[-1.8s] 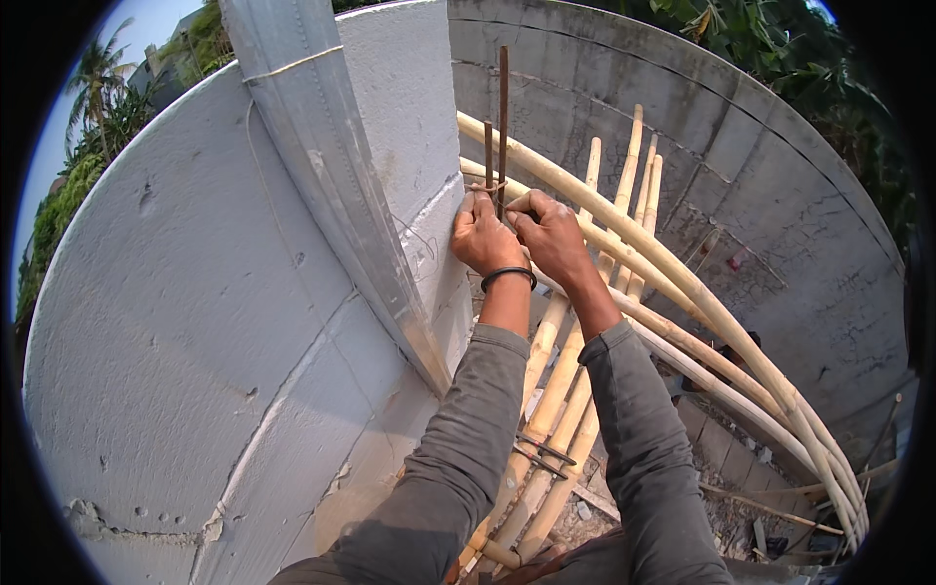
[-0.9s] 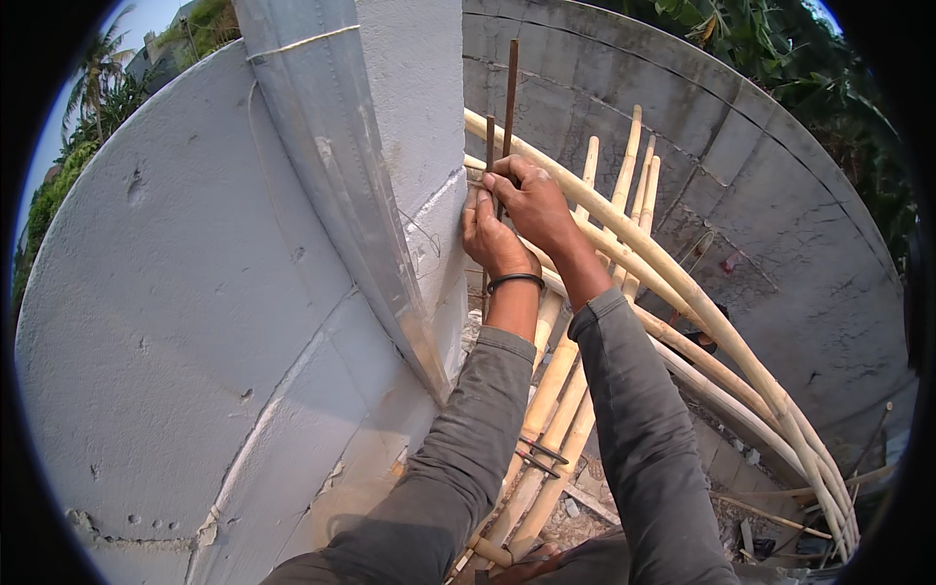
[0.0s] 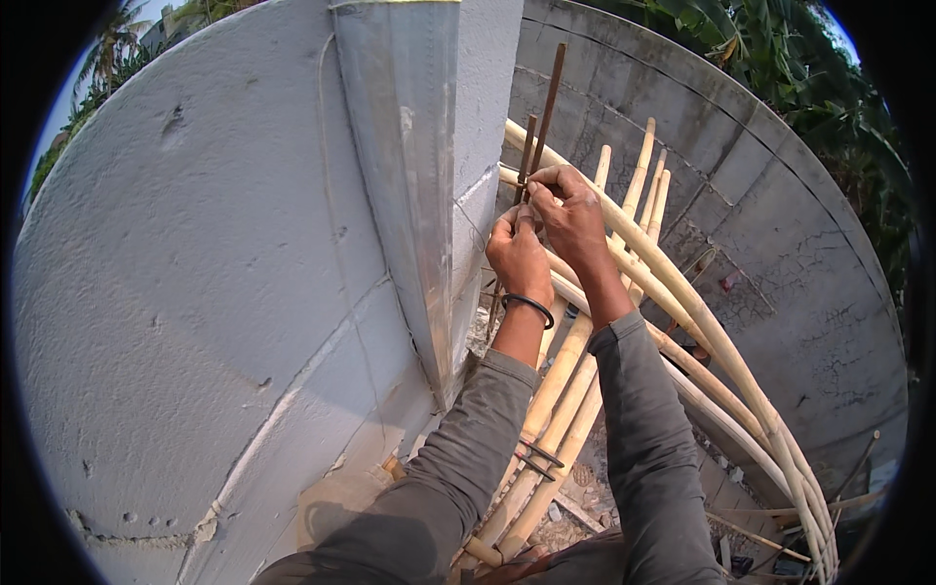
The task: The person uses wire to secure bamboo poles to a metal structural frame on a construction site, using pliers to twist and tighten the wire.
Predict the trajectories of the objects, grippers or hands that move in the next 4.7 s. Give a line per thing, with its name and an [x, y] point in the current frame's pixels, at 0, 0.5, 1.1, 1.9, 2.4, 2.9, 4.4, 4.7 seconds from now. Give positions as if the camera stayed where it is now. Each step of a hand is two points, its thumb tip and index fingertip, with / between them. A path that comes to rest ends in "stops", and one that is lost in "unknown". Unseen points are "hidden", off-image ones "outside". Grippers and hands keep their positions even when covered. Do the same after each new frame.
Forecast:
black pliers with red-marked handles: [535, 458] [535, 458] [535, 458] [535, 458] [535, 458] [535, 458] [584, 287] [574, 293]
thin tie wire: [525, 197] [523, 200] [516, 199] [520, 199] [536, 193] [531, 180] [504, 178] [511, 183]
left hand: [529, 206]/[528, 205] [536, 210]/[532, 213] [515, 207]/[515, 223] [507, 207]/[521, 224] [553, 213]/[536, 224] [535, 184]/[525, 169] [490, 179]/[505, 182] [511, 183]/[519, 199]
right hand: [536, 185]/[538, 183] [534, 186]/[534, 187] [530, 198]/[535, 193] [533, 196]/[537, 190] [528, 204]/[539, 203] [533, 183]/[512, 192] [578, 303]/[570, 303] [577, 321]/[577, 322]

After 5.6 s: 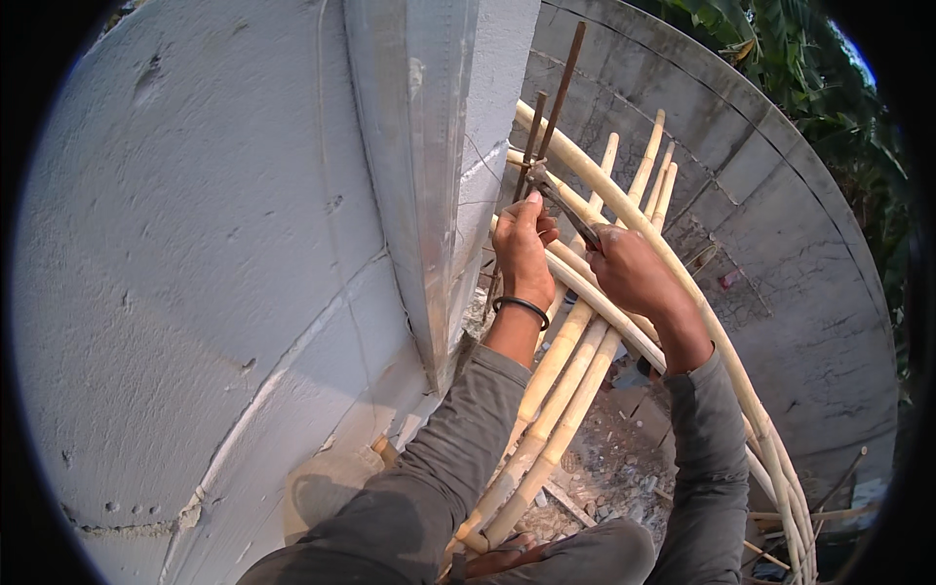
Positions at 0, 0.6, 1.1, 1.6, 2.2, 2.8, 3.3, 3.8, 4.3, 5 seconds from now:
black pliers with red-marked handles: [575, 221] [588, 236] [551, 243] [570, 225] [585, 208] [588, 186] [576, 235] [565, 252] [599, 220] [594, 269]
left hand: [531, 194]/[535, 204] [561, 161]/[577, 181] [561, 197]/[560, 213] [576, 173]/[573, 185] [582, 171]/[598, 181] [582, 174]/[582, 178] [579, 184]/[589, 193] [572, 205]/[569, 193] [585, 193]/[580, 181] [568, 195]/[575, 210]
right hand: [601, 248]/[598, 245] [611, 268]/[620, 258] [545, 273]/[542, 286] [599, 279]/[603, 262] [640, 258]/[651, 206] [642, 205]/[647, 206] [593, 285]/[615, 230] [567, 292]/[569, 300] [604, 250]/[614, 238] [560, 299]/[552, 313]

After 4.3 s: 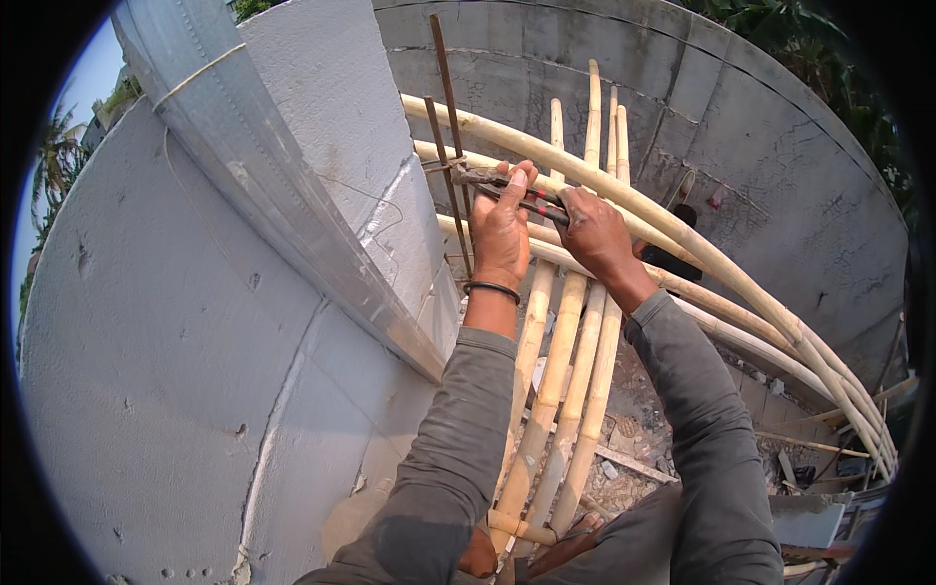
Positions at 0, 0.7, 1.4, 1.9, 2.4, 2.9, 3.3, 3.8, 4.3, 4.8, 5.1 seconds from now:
black pliers with red-marked handles: [526, 196] [524, 247] [549, 311] [556, 384] [552, 368] [533, 415] [548, 417] stops
thin tie wire: [458, 165] [457, 172] hidden hidden [513, 331] [516, 327] [518, 324] [525, 308] [525, 300] [531, 284] [533, 290]
left hand: [513, 175]/[508, 164] [495, 183]/[509, 194] [524, 254]/[529, 258] [518, 343]/[532, 349] [513, 335]/[518, 332] [506, 328]/[508, 329] [518, 318]/[517, 317] [523, 299]/[518, 303] [519, 286]/[512, 292] [528, 266]/[523, 272] [528, 268]/[522, 277]
right hand: [558, 220]/[564, 205] [521, 285]/[521, 300] [552, 338]/[544, 350] [574, 399]/[558, 405] [572, 390]/[547, 387] [566, 425]/[558, 392] [539, 379]/[546, 368] [530, 310]/[532, 313] [537, 316]/[537, 303] [548, 286]/[536, 300] [544, 300]/[548, 296]

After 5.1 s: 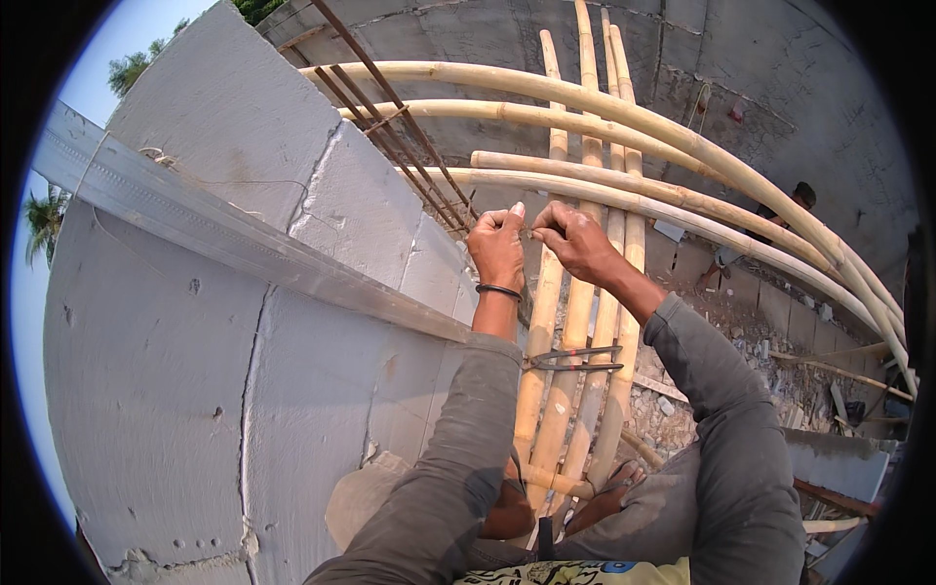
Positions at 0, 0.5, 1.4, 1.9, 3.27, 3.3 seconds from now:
thin tie wire: [526, 225] [522, 192] [403, 108] [496, 139] [511, 155] [511, 154]
left hand: [518, 203]/[514, 214] [515, 182]/[513, 186] [391, 125]/[400, 119] [484, 127]/[486, 128] [494, 146]/[496, 148] [495, 145]/[498, 147]
right hand: [539, 235]/[543, 229] [527, 203]/[526, 205] [396, 88]/[391, 92] [506, 135]/[507, 138] [519, 156]/[513, 155] [520, 155]/[514, 155]

